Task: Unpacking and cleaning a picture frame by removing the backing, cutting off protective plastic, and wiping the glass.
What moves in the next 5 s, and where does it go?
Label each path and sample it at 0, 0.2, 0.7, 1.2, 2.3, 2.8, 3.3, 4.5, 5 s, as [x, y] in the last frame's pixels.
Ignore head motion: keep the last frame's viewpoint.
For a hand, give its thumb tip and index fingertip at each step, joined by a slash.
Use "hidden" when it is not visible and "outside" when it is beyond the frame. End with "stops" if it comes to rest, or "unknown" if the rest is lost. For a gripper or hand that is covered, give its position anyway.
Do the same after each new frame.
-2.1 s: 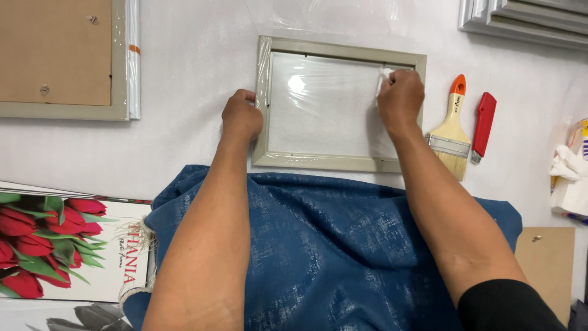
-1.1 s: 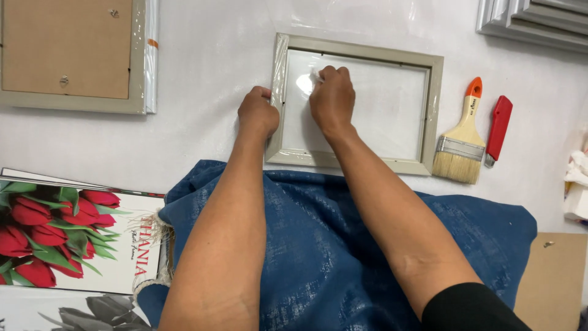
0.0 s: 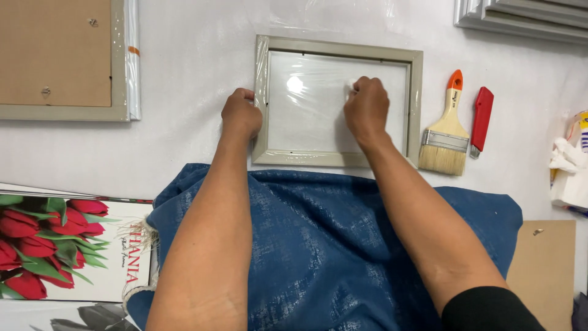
crumpled white tissue: [352, 89] [295, 91] [293, 91] [382, 96] [272, 109] [348, 115] [400, 122] [308, 124] [397, 128]
right hand: [353, 97]/[355, 93] [300, 100]/[299, 96] [296, 101]/[297, 96] [386, 105]/[387, 100] [278, 118]/[280, 115] [352, 124]/[352, 120] [405, 130]/[407, 126] [311, 136]/[314, 128] [402, 135]/[404, 127]

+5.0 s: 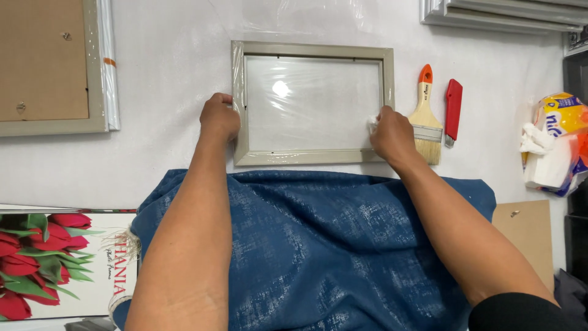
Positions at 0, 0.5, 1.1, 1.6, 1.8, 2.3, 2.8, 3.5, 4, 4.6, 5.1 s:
crumpled white tissue: [373, 124] [370, 80] [325, 70] [242, 58] [245, 78] [294, 108] [280, 96] [335, 68] [236, 60] [239, 121] [308, 122]
left hand: [229, 115]/[233, 103] [231, 115]/[231, 104] [229, 111]/[232, 100] [224, 110]/[228, 99] [224, 110]/[228, 99] [225, 110]/[229, 100] [222, 109]/[226, 99] [221, 111]/[226, 100] stops
right hand: [378, 131]/[379, 123] [378, 87]/[377, 84] [327, 77]/[330, 76] [249, 63]/[245, 56] [255, 81]/[251, 76] [297, 106]/[295, 100] [284, 101]/[282, 100] [339, 79]/[339, 73] [247, 64]/[237, 58] [248, 124]/[245, 124] [319, 136]/[314, 126]

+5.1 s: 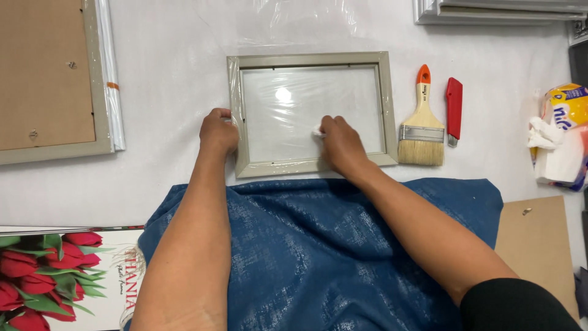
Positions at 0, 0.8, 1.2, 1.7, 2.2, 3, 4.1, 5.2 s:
crumpled white tissue: [318, 131] [373, 136] [373, 126] [371, 113] [367, 100] [364, 73] [367, 71] [360, 71]
left hand: [231, 130]/[232, 118] [230, 129]/[229, 116] [227, 126]/[225, 113] [225, 126]/[222, 114] stops
right hand: [329, 144]/[324, 134] [369, 148]/[383, 137] [365, 141]/[381, 126] [366, 131]/[376, 111] [359, 116]/[375, 99] [368, 84]/[373, 73] [365, 91]/[373, 73] [360, 88]/[366, 71]

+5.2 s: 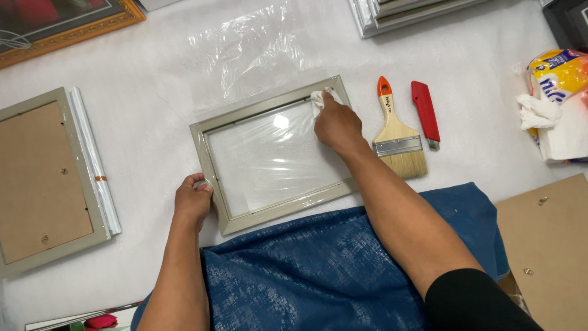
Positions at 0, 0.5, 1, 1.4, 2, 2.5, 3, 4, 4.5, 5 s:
crumpled white tissue: [321, 100] [307, 110] [297, 111] [300, 113] [298, 112] [294, 114] [263, 122] [216, 140] [237, 179] [234, 207]
left hand: [209, 189]/[204, 177] [209, 189]/[205, 178] [210, 190]/[207, 179] [211, 191]/[207, 180] [209, 192]/[207, 181] [214, 193]/[211, 181] [218, 190]/[215, 179] [220, 189]/[221, 179] [218, 187]/[221, 176] [227, 187]/[225, 176]
right hand: [324, 116]/[328, 97] [311, 128]/[315, 107] [300, 127]/[307, 105] [308, 126]/[309, 107] [306, 129]/[305, 108] [297, 131]/[298, 111] [266, 139]/[266, 120] [231, 149]/[216, 141] [251, 184]/[241, 178] [245, 204]/[239, 190]

